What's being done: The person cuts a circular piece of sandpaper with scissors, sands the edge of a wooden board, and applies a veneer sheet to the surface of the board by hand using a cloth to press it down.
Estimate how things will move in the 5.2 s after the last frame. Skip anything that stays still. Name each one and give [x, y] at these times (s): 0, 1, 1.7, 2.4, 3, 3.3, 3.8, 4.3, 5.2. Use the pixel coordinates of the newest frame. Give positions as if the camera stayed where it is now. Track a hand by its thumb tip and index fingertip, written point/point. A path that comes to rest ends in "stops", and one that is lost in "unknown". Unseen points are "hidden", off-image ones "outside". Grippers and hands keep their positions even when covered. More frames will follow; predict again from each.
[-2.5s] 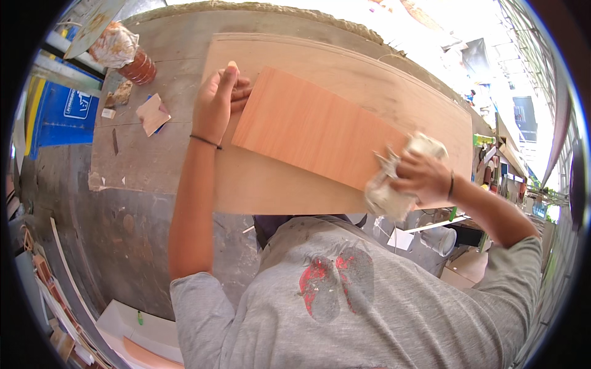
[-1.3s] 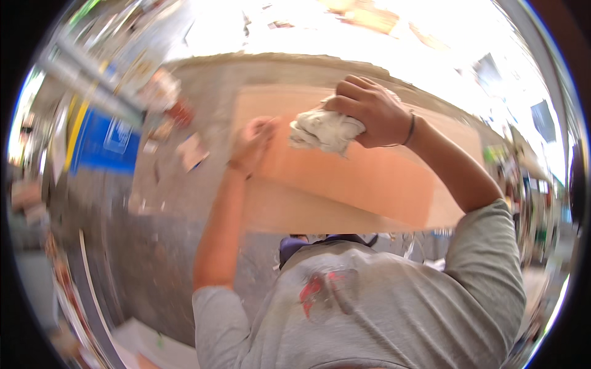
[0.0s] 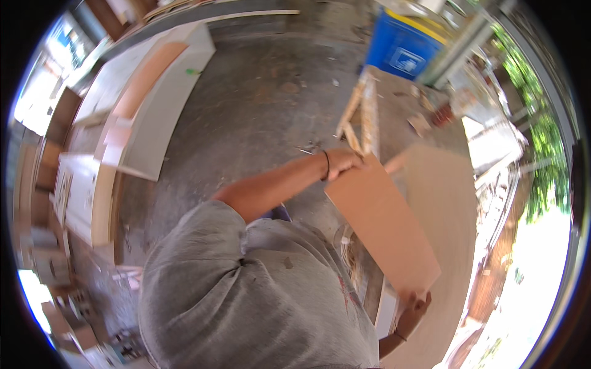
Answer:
narrow wood-grain veneer strip: [386, 226] [182, 114] [120, 141] [118, 147] stops
large wood-grain veneer sheet with grey back: [146, 78] [146, 78] [146, 78] [146, 78] [141, 96] [142, 97] [141, 96] [142, 97] [150, 92]
left hand: [369, 167]/[370, 167] [165, 139]/[169, 139] [125, 153]/[126, 152] [127, 151]/[128, 152] [147, 113]/[146, 125] [147, 104]/[158, 111] [156, 103]/[164, 107] [156, 101]/[166, 106] [136, 122]/[137, 126]
right hand: [411, 295]/[424, 290] [314, 113]/[321, 112] [223, 84]/[227, 82] [202, 57]/[204, 58] [127, 99]/[127, 97] [128, 106]/[125, 103] [130, 106]/[125, 104] [133, 106]/[127, 103] [192, 47]/[199, 44]

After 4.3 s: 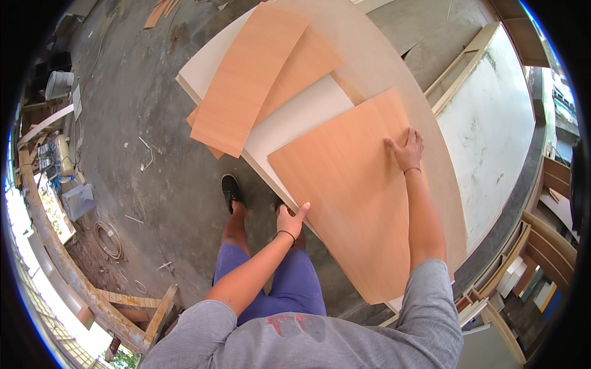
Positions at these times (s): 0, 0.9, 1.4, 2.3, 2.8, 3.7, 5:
large wood-grain veneer sheet with grey back: [353, 189] [367, 195] [368, 193] [386, 199] [414, 203] [93, 279] hidden
left hand: [309, 206]/[293, 208] [311, 135]/[299, 132] [304, 140]/[290, 123] [332, 107]/[319, 102] [375, 142]/[347, 145] [119, 303]/[118, 296] [98, 350]/[100, 345]
right hand: [387, 140]/[413, 130] [391, 280]/[390, 284] [400, 250]/[396, 252] [399, 247]/[395, 244] [402, 252]/[397, 243] [96, 74]/[103, 68] unknown

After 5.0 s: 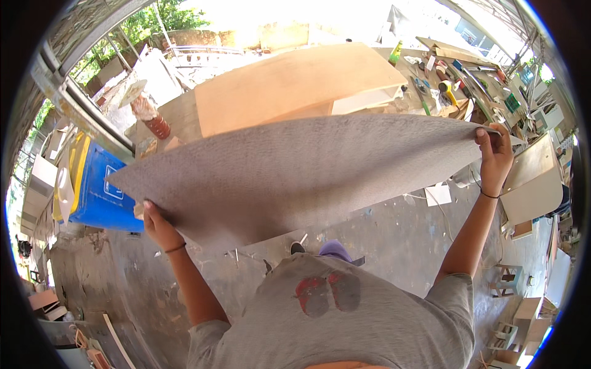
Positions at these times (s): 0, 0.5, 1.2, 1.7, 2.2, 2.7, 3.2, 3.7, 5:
large wood-grain veneer sheet with grey back: [305, 175] [311, 82] [295, 100] [279, 106] [271, 96] [274, 97] [266, 90] stops
crusted red-brown glue bottle: [150, 114] [150, 114] [150, 114] [150, 114] [150, 114] [150, 114] [147, 118] [148, 133] [150, 155]
glue-stained white spreader: [133, 92] [133, 92] [133, 92] [133, 92] [133, 92] [133, 92] [132, 95] [112, 106] [349, 36]
left hand: [145, 203]/[157, 200] [141, 138]/[147, 140] [255, 103]/[236, 99] [206, 125]/[193, 125] [212, 118]/[212, 118] [202, 95]/[199, 98] [155, 108]/[142, 110] [163, 139]/[146, 136] [154, 176]/[142, 181]
right hand: [479, 131]/[487, 124] [405, 24]/[414, 29] [339, 77]/[339, 65] [341, 71]/[341, 60] [264, 95]/[270, 79] [274, 132]/[282, 114] [199, 117]/[201, 98] [141, 110]/[141, 104] [364, 41]/[369, 34]

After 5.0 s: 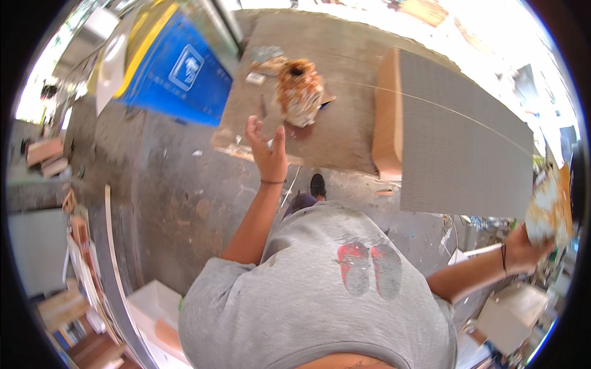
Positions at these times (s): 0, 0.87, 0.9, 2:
glue-stained white spreader: [549, 205] [404, 276] [382, 273] [165, 235]
left hand: [285, 128]/[255, 116] [312, 252]/[313, 243] [317, 259]/[320, 251] [179, 242]/[180, 235]
right hand: [550, 238]/[554, 225] [419, 284]/[420, 269] [401, 276]/[400, 260] [287, 132]/[291, 132]

